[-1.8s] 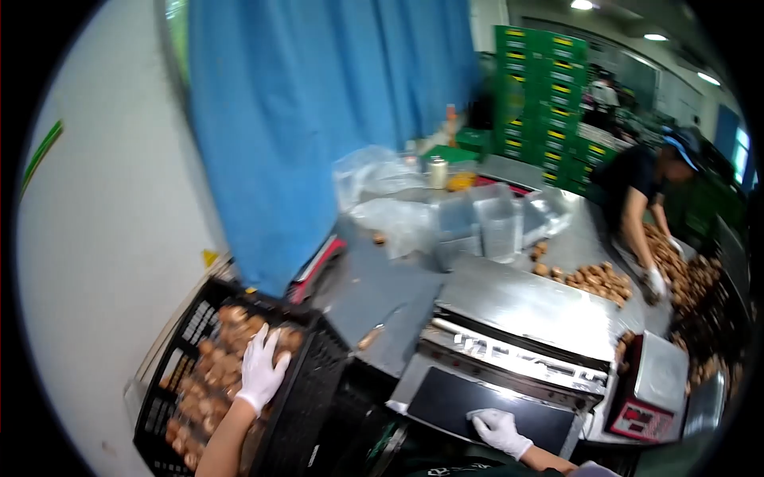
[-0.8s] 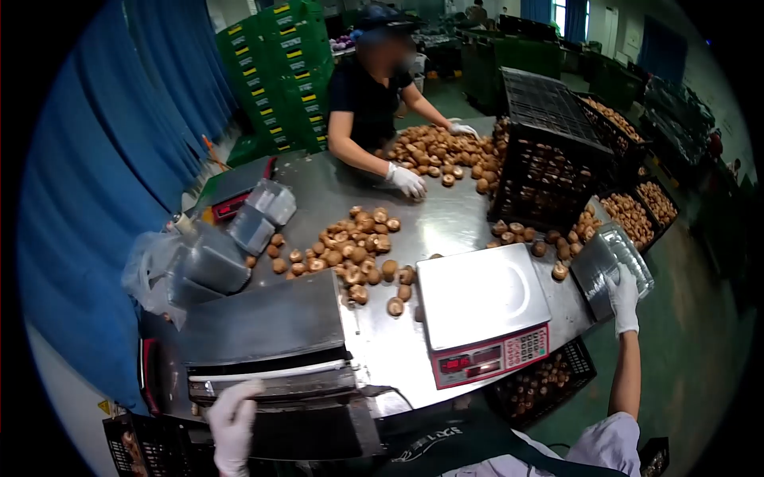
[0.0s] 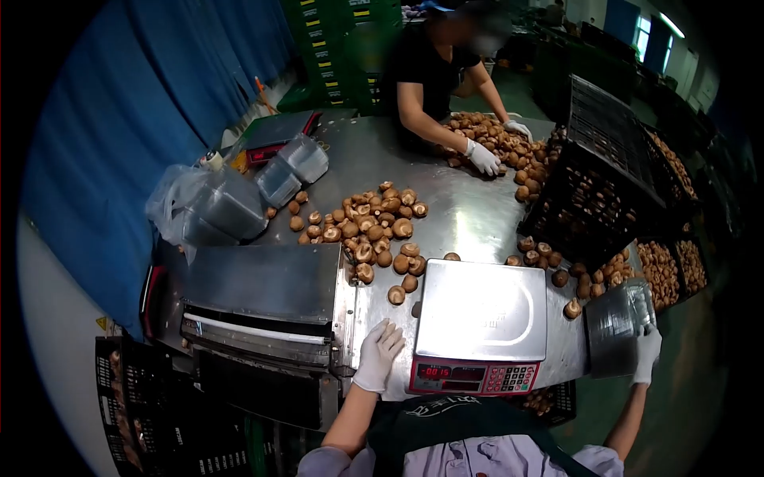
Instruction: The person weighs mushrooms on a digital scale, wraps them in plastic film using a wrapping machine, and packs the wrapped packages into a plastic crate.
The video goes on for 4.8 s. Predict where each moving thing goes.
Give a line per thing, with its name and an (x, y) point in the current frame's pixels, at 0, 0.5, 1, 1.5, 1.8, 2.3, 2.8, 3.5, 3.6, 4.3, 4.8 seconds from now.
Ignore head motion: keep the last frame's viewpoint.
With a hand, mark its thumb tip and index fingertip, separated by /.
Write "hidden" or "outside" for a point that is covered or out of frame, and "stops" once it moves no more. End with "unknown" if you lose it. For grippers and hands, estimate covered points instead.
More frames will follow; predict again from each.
clear plastic tray: (624, 327) (485, 320) (476, 326) stops
handful of brown mushrooms: hidden hidden (392, 250) (392, 243) (396, 248) (394, 249) (426, 230) (482, 295) (480, 300) (484, 313) (475, 312)
left hand: (381, 328)/(389, 322) (385, 305)/(392, 308) (368, 273)/(378, 273) (362, 264)/(379, 254) (359, 261)/(381, 254) (361, 249)/(382, 238) (397, 221)/(420, 217) (474, 292)/(467, 281) (471, 296)/(461, 278) (448, 314)/(451, 297) (437, 307)/(437, 294)
right hand: (642, 325)/(644, 328) (488, 345)/(491, 331) (439, 185)/(435, 188) (383, 196)/(376, 203) (377, 225)/(373, 229) (372, 233)/(366, 228) (423, 220)/(418, 192) (483, 312)/(500, 280) (483, 316)/(500, 285) (526, 323)/(534, 301) (501, 335)/(511, 302)

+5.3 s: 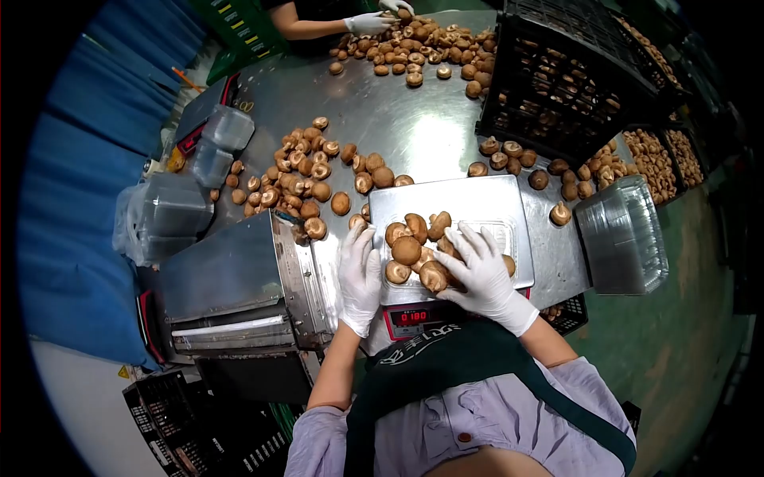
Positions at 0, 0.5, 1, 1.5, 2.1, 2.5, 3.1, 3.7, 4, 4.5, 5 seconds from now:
clear plastic tray: (446, 254) (446, 254) (446, 254) (446, 254) (446, 254) (446, 254) (452, 246) (291, 248) (227, 268) (213, 279) (213, 279)
handful of brown mushrooms: (424, 253) (447, 249) (461, 250) (450, 249) (456, 251) (455, 253) (449, 251) (276, 259) (221, 272) (196, 293) (205, 284)
brown mushroom: hidden hidden hidden hidden hidden hidden hidden hidden (238, 257) (208, 276) (213, 265)
left hand: (374, 249)/(369, 231) (411, 242)/(400, 217) (446, 273)/(448, 230) (422, 247)/(403, 208) (448, 259)/(446, 229) (360, 238)/(362, 227) (385, 259)/(390, 254) (231, 271)/(234, 274) (190, 286)/(195, 286) (180, 294)/(171, 269) (213, 302)/(208, 267)
right hand: (444, 292)/(439, 253) (518, 248)/(513, 222) (500, 241)/(504, 210) (462, 220)/(462, 198) (474, 267)/(477, 233) (547, 244)/(551, 227) (516, 251)/(518, 257) (343, 249)/(356, 251) (256, 261)/(267, 261) (214, 288)/(203, 260) (221, 275)/(212, 254)

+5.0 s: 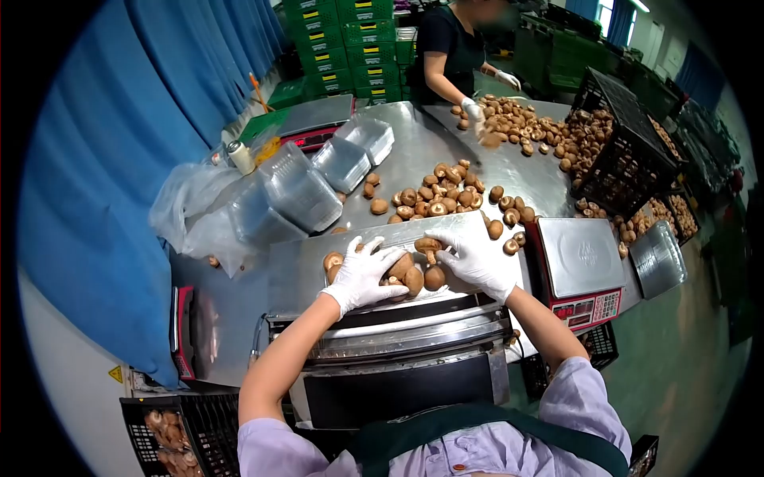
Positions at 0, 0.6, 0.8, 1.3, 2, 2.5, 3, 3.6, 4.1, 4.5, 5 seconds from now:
clear plastic tray: (392, 266) (392, 266) (392, 266) (392, 266) (392, 266) (392, 266) (392, 266) (392, 266) (392, 266) (385, 273) (407, 363)
handful of brown mushrooms: (394, 268) (394, 272) (397, 271) (393, 272) (393, 272) (391, 269) (382, 274) (382, 274) (382, 274) (384, 275) (406, 366)
brown mushroom: (427, 244) (637, 301) hidden hidden hidden hidden hidden hidden hidden hidden hidden
brown mushroom: hidden hidden (553, 214) (530, 208) (501, 228) (421, 253) (423, 251) (423, 251) (423, 251) (426, 255) (461, 348)
clear plastic wrapping film: hidden hidden hidden hidden hidden hidden (395, 320) (399, 371) (383, 253) (386, 276) (406, 360)
left hand: (403, 291)/(402, 251) (400, 294)/(401, 251) (400, 295)/(401, 252) (396, 296)/(398, 252) (401, 291)/(402, 250) (402, 290)/(399, 250) (318, 331)/(330, 315) (285, 392)/(280, 391) (322, 249)/(320, 225) (316, 265)/(327, 271) (334, 376)/(339, 383)
right hand: (439, 256)/(430, 232) (632, 307)/(642, 293) (627, 296)/(634, 289) (521, 215)/(526, 208) (509, 218)/(488, 225) (427, 248)/(422, 228) (491, 308)/(469, 296) (536, 362)/(533, 360) (437, 230)/(435, 207) (449, 255)/(450, 266) (480, 355)/(486, 361)

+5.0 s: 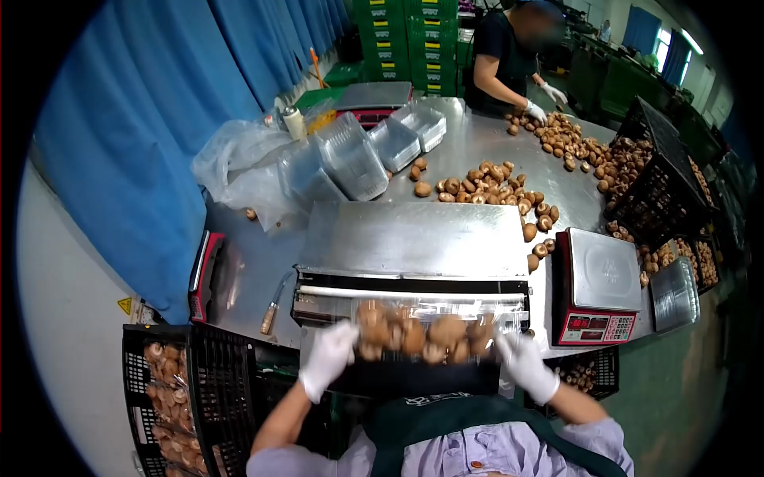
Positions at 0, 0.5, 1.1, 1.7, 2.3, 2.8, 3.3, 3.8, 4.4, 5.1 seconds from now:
clear plastic tray: (426, 334) (426, 379) (447, 413) (387, 429) (164, 458) (219, 471) hidden hidden hidden hidden
clear plastic tray: hidden hidden hidden hidden hidden hidden (673, 292) (679, 292) (675, 294) (590, 291)
handful of brown mushrooms: (426, 334) (425, 379) (445, 417) (372, 442) (164, 460) (218, 472) hidden hidden hidden hidden
brown mushroom: (481, 327) (470, 362) hidden hidden hidden hidden hidden hidden hidden hidden
clear plastic wrapping film: (426, 330) (425, 376) (443, 405) (382, 426) (161, 458) (218, 471) hidden hidden hidden hidden
left hand: (353, 333)/(355, 342) (337, 366)/(331, 378) (416, 410)/(421, 396) (322, 410)/(335, 385) (150, 476)/outside (209, 476)/outside (255, 373)/(254, 366) (563, 329)/(565, 324) (543, 285)/(545, 287) (519, 245)/(518, 244)
right hand: (496, 340)/(501, 348) (508, 354)/(512, 357) (487, 345)/(471, 356) (382, 389)/(360, 421) (368, 401)/(371, 410) (364, 402)/(367, 407) (486, 310)/(476, 308) (676, 284)/(681, 283) (685, 284)/(686, 282) (588, 188)/(574, 192)

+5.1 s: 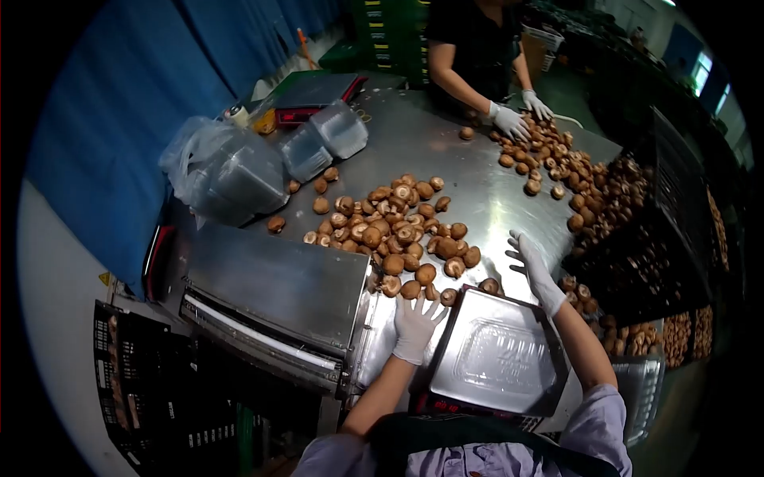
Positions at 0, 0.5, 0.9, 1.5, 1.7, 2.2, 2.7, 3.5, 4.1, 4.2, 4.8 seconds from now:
handful of brown mushrooms: (432, 265) (420, 253) (421, 253) (501, 313) (527, 349) (520, 358) (517, 358) (517, 358) (531, 365) (528, 362) (523, 357)
small bunch of brown mushrooms: hidden hidden hidden hidden (450, 273) (450, 273) (448, 264) (461, 267) (550, 360) (549, 360) hidden
left hand: (396, 294)/(412, 286) (384, 264)/(416, 249) (387, 252)/(417, 240) (467, 296)/(491, 284) (502, 332)/(516, 321) (483, 347)/(489, 346) (390, 304)/(384, 303) (447, 270)/(435, 249) (503, 373)/(518, 347) (494, 370)/(507, 343) (404, 321)/(401, 306)
right hand: (521, 235)/(512, 232) (429, 210)/(415, 212) (421, 242)/(412, 232) (513, 303)/(502, 281) (542, 342)/(534, 322) (552, 342)/(552, 328) (464, 273)/(471, 237) (471, 280)/(465, 251) (554, 387)/(562, 362) (550, 381)/(566, 355) (587, 381)/(590, 371)

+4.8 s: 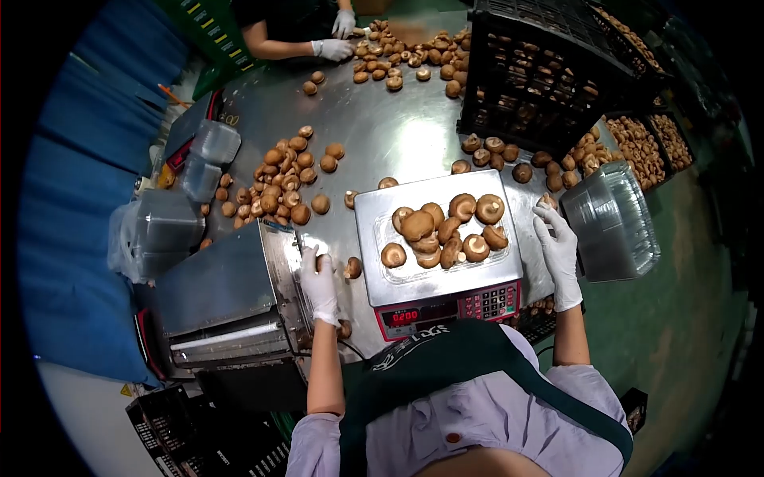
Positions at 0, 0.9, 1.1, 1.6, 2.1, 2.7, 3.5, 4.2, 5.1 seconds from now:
clear plastic tray: (442, 235) (442, 235) (442, 235) (442, 235) (427, 238) (229, 277) (212, 293) stops
handful of brown mushrooms: (449, 233) (449, 233) (449, 233) (449, 233) (429, 237) (228, 279) (211, 293) stops
brown mushroom: (417, 225) (368, 215) (327, 241) hidden hidden hidden hidden hidden hidden
clear plastic wrapping film: hidden hidden hidden hidden hidden hidden (222, 335) (220, 310) (219, 283)
left hand: (325, 258)/(317, 248) (380, 227)/(366, 195) (336, 244)/(317, 225) (341, 241)/(329, 225) (353, 244)/(350, 238) (195, 288)/(200, 283) (193, 350)/(198, 346) unknown
right hand: (535, 222)/(535, 211) (529, 227)/(527, 218) (530, 222)/(528, 213) (523, 205)/(523, 198) (490, 222)/(493, 225) (264, 257)/(272, 258) (270, 333)/(259, 321) unknown

